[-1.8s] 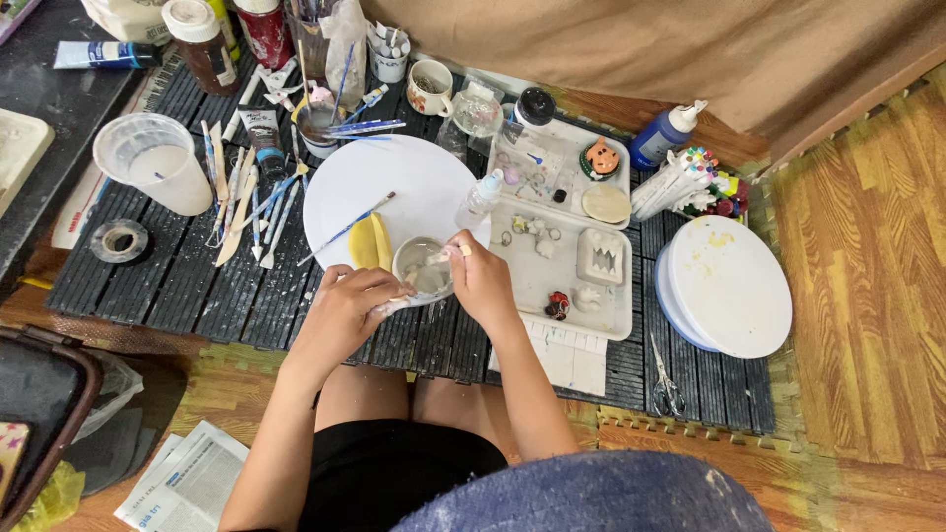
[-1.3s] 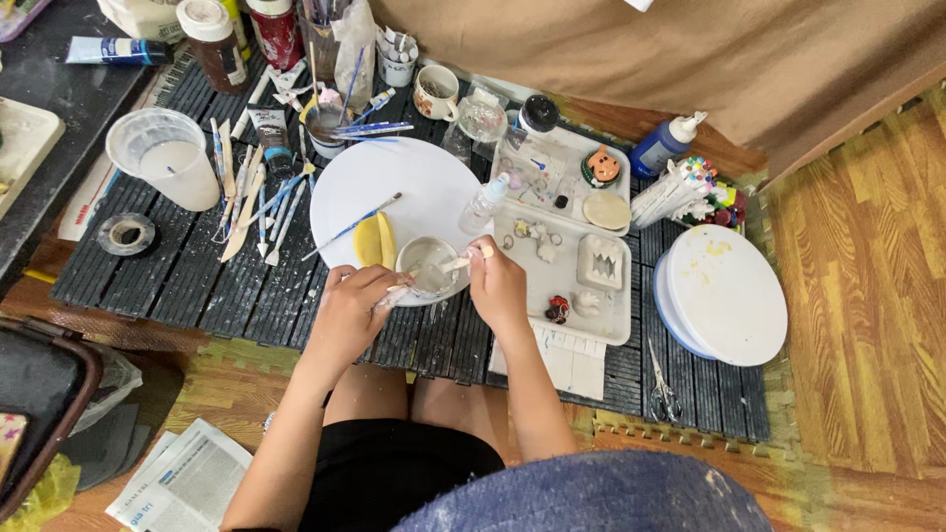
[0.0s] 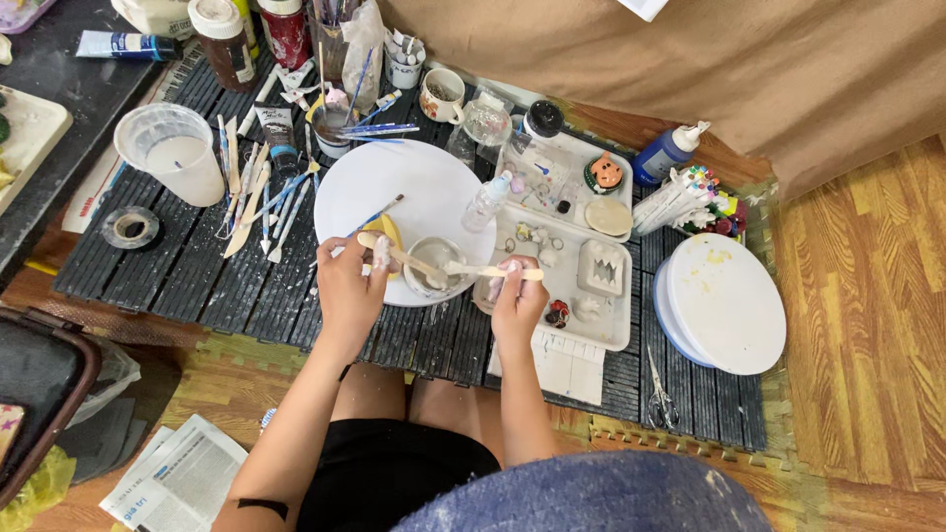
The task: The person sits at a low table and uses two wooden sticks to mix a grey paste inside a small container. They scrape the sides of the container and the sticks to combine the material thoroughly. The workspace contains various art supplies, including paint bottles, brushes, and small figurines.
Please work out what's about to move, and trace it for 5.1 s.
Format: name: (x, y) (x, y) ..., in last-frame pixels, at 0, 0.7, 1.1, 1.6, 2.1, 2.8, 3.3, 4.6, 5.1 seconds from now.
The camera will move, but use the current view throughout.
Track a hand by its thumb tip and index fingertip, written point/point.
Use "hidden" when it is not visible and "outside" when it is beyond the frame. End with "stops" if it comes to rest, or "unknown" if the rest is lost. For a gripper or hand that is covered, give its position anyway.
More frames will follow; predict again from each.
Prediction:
wooden stick: (494, 270) (483, 275) (479, 272) (460, 284) (475, 270) (485, 266) (482, 271) stops
wooden stick: (401, 257) (400, 256) (394, 264) (406, 264) (404, 270) (395, 278) (406, 283) (416, 291) (414, 294)
left hand: (385, 249)/(385, 241) (391, 263)/(386, 246) (384, 271)/(379, 256) (415, 260)/(409, 256) (417, 273)/(410, 261) (405, 280)/(400, 268) (406, 293)/(399, 278) (412, 311)/(413, 286) (408, 308)/(414, 287)
right hand: (515, 264)/(504, 268) (499, 275)/(493, 272) (492, 268)/(489, 268) (465, 279)/(467, 279) (486, 262)/(485, 268) (505, 260)/(499, 265) (491, 264)/(484, 266) stops

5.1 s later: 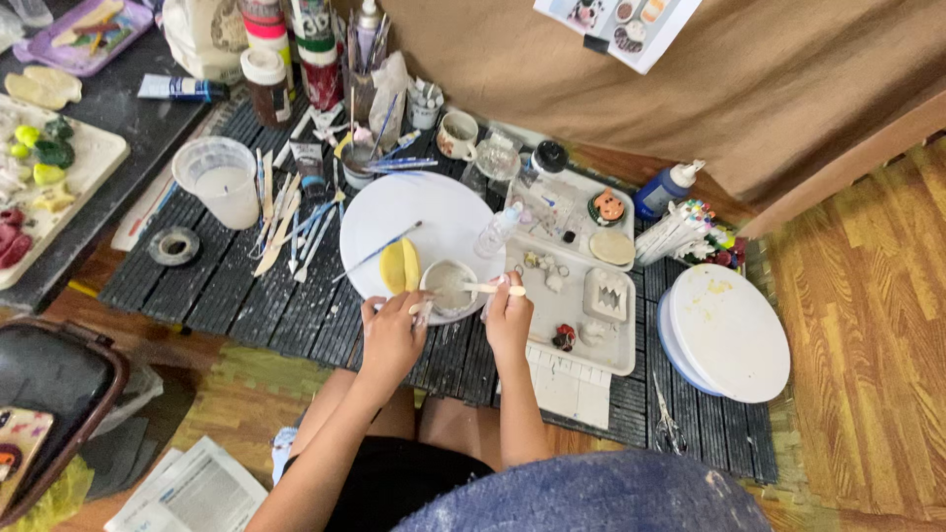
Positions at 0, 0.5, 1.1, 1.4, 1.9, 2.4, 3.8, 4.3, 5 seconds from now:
wooden stick: (494, 290) (495, 288) (494, 288) (494, 291) (493, 290) (495, 292) (509, 301) (514, 306) (521, 299)
left hand: (422, 316)/(428, 296) (424, 316)/(429, 293) (421, 317)/(430, 293) (422, 316)/(429, 292) (422, 313)/(430, 291) (421, 304)/(426, 284) (453, 319)/(427, 264) (448, 322)/(423, 266) (452, 315)/(422, 265)
right hand: (504, 281)/(493, 287) (505, 280)/(494, 284) (508, 279)/(495, 286) (514, 279)/(498, 287) (512, 283)/(497, 289) (518, 288)/(500, 288) (535, 307)/(519, 308) (543, 311)/(528, 313) (554, 306)/(541, 308)

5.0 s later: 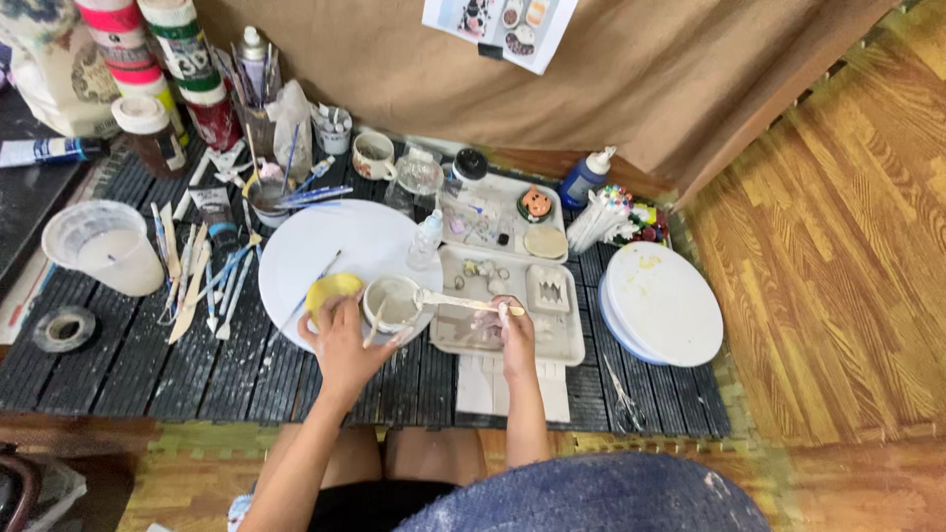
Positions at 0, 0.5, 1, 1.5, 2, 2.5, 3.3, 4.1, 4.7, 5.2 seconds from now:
wooden stick: (470, 303) (448, 241) (442, 227) (425, 208) (447, 244) (449, 244) (419, 209) (420, 211) (420, 207) (409, 210)
small round container of grey paste: (393, 304) (400, 282) (395, 266) (396, 269) (398, 269) (395, 259) (397, 263) (398, 256) (397, 251) (395, 247)
left hand: (401, 335)/(360, 290) (406, 325)/(370, 272) (404, 317)/(369, 265) (404, 322)/(374, 266) (405, 324)/(373, 271) (409, 321)/(370, 264) (392, 330)/(373, 276) stops
right hand: (503, 304)/(491, 308) (477, 287)/(470, 276) (472, 291)/(465, 291) (476, 261)/(466, 264) (496, 303)/(486, 300) (499, 304)/(487, 300) (458, 288)/(454, 288) (446, 282)/(441, 289) (452, 280)/(445, 283) (444, 287)/(438, 287)

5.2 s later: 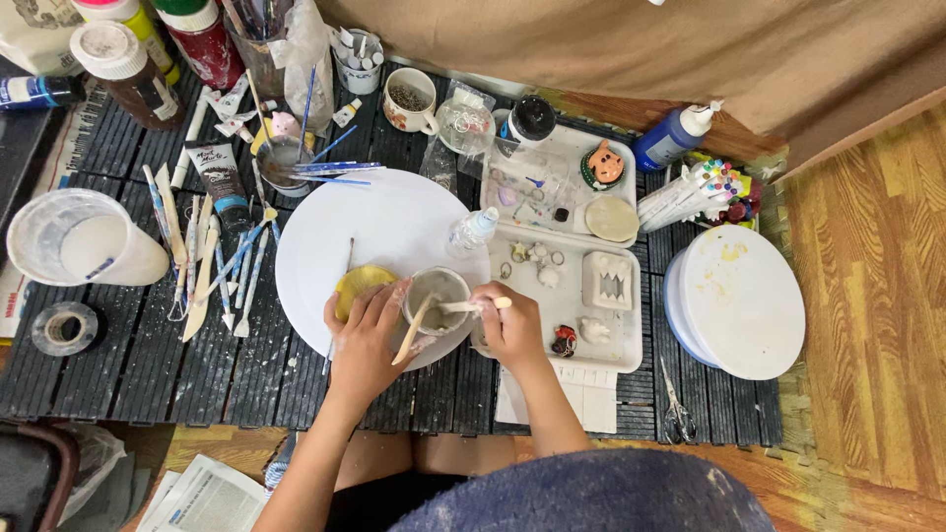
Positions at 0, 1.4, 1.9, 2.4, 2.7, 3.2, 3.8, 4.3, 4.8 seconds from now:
wooden stick: (471, 306) (482, 315) (496, 329) (498, 355) (498, 355) (492, 319) (492, 329) (488, 327) (487, 321)
wooden stick: (412, 330) (412, 330) (412, 330) (418, 308) (434, 330) (424, 332) (377, 321) (370, 320) (348, 321)
left hand: (419, 346)/(404, 283) (428, 339)/(402, 283) (423, 348)/(394, 297) (410, 328)/(413, 305) (450, 343)/(450, 308) (445, 397)/(443, 378) (358, 325)/(348, 319) (333, 318)/(357, 329) (287, 329)/(314, 339)
right hand: (489, 300)/(480, 299) (473, 319)/(473, 319) (473, 334)/(471, 333) (493, 317)/(491, 298) (452, 338)/(448, 301) (481, 328)/(469, 318) (494, 326)/(477, 329) (486, 338)/(475, 335) (480, 337)/(469, 334)

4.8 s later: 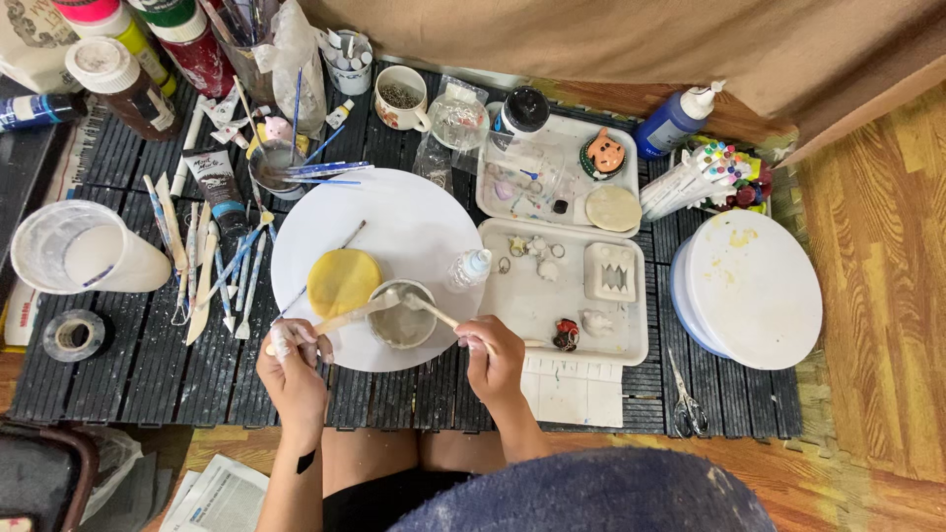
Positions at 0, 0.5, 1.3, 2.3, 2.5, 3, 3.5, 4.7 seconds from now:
wooden stick: (449, 321) (426, 323) (442, 319) (452, 315) (448, 324) (442, 309) (438, 316) (482, 321)
wooden stick: (340, 321) (353, 321) (373, 333) (366, 345) (363, 340) (360, 324) (363, 315) (373, 318)
left hand: (281, 331)/(308, 340) (298, 330)/(327, 340) (344, 344)/(359, 361) (339, 366)/(353, 374) (328, 354)/(353, 368) (304, 346)/(334, 351) (293, 320)/(321, 329) (308, 319)/(335, 336)
right hand: (473, 333)/(462, 330) (444, 354)/(442, 345) (466, 328)/(455, 327) (498, 327)/(484, 323) (503, 334)/(481, 330) (477, 323)/(466, 324) (480, 327)/(465, 329) (539, 338)/(523, 331)

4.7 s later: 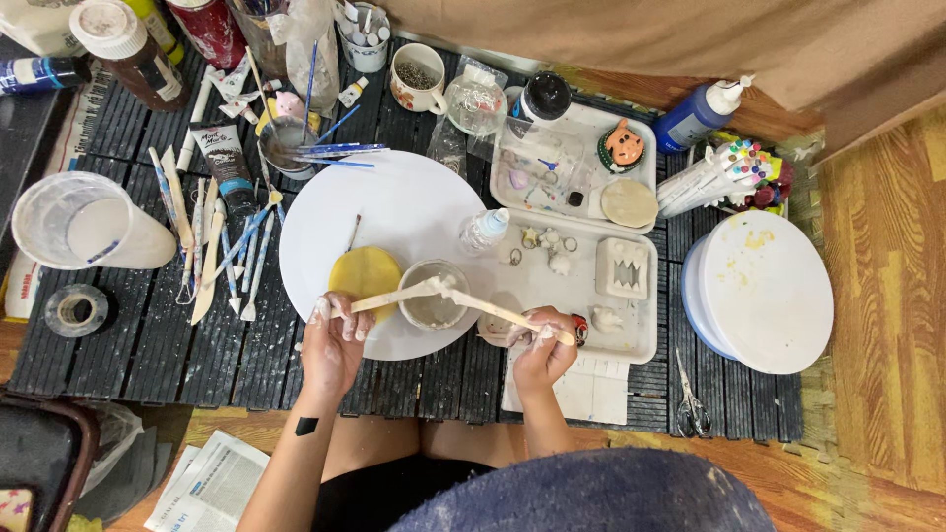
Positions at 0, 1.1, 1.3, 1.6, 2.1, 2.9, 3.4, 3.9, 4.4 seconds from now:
wooden stick: (506, 315) (501, 306) (494, 307) (505, 311) (492, 316) (459, 318) (476, 321) (486, 300) (488, 301)
wooden stick: (383, 300) (383, 306) (382, 308) (383, 308) (381, 309) (385, 309) (391, 308) (400, 301) (406, 302)
left hand: (317, 299)/(344, 316) (319, 310)/(343, 318) (321, 308)/(346, 323) (323, 311)/(346, 319) (327, 317)/(352, 328) (331, 326)/(357, 333) (339, 325)/(365, 332) (349, 326)/(374, 333) (355, 326)/(381, 329)
right hand: (553, 329)/(536, 320) (544, 308)/(525, 311) (532, 307)/(514, 309) (551, 320)/(534, 317) (536, 315)/(519, 318) (494, 362)/(487, 348) (512, 341)/(496, 336) (531, 307)/(507, 307) (537, 312)/(518, 314)

